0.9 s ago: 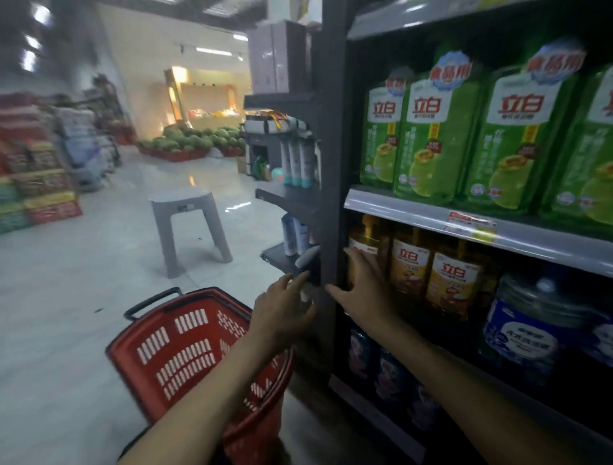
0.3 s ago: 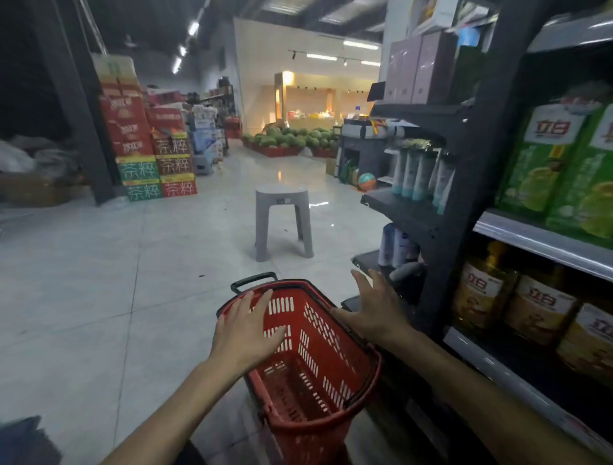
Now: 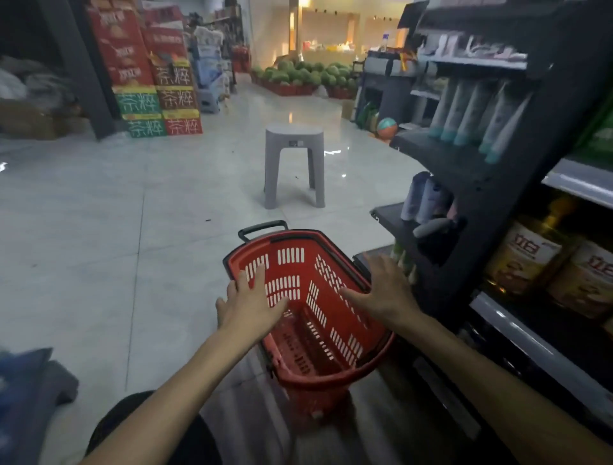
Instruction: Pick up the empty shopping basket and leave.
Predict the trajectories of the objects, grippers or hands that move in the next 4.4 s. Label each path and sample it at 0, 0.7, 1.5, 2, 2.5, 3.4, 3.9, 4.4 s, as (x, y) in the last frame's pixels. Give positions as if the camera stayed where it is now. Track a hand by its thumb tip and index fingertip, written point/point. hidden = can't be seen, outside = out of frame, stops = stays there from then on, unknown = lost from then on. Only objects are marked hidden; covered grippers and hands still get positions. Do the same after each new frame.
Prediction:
red plastic shopping basket: (309, 318) (308, 302) (296, 307) (219, 95) outside outside outside outside
left hand: (289, 293)/(259, 262) (278, 305)/(248, 307) (247, 319)/(239, 321) (141, 95)/(105, 97) outside outside outside outside
right hand: (336, 287)/(364, 254) (350, 298)/(368, 268) (347, 313)/(355, 312) (297, 93)/(308, 104) outside outside outside outside

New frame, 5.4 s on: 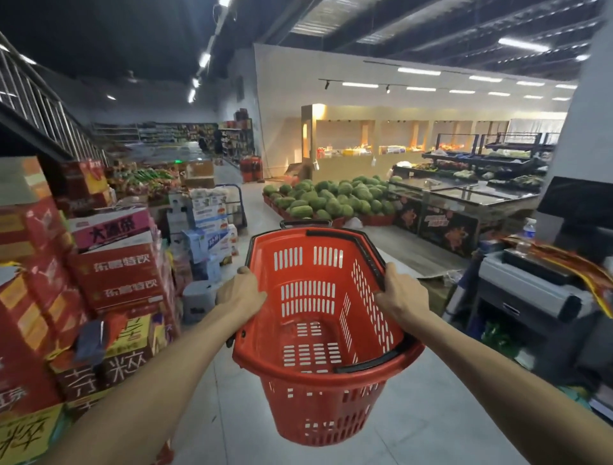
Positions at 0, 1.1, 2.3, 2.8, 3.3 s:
red plastic shopping basket: (321, 321) (293, 222) (289, 231) (293, 261) (293, 272)
left hand: (259, 290)/(239, 271) (267, 218)/(258, 211) (275, 232)/(270, 235) (281, 266)/(276, 267) (282, 275)/(277, 276)
right hand: (375, 283)/(385, 274) (311, 207)/(317, 206) (300, 225)/(304, 227) (304, 258)/(308, 259) (305, 272)/(309, 273)

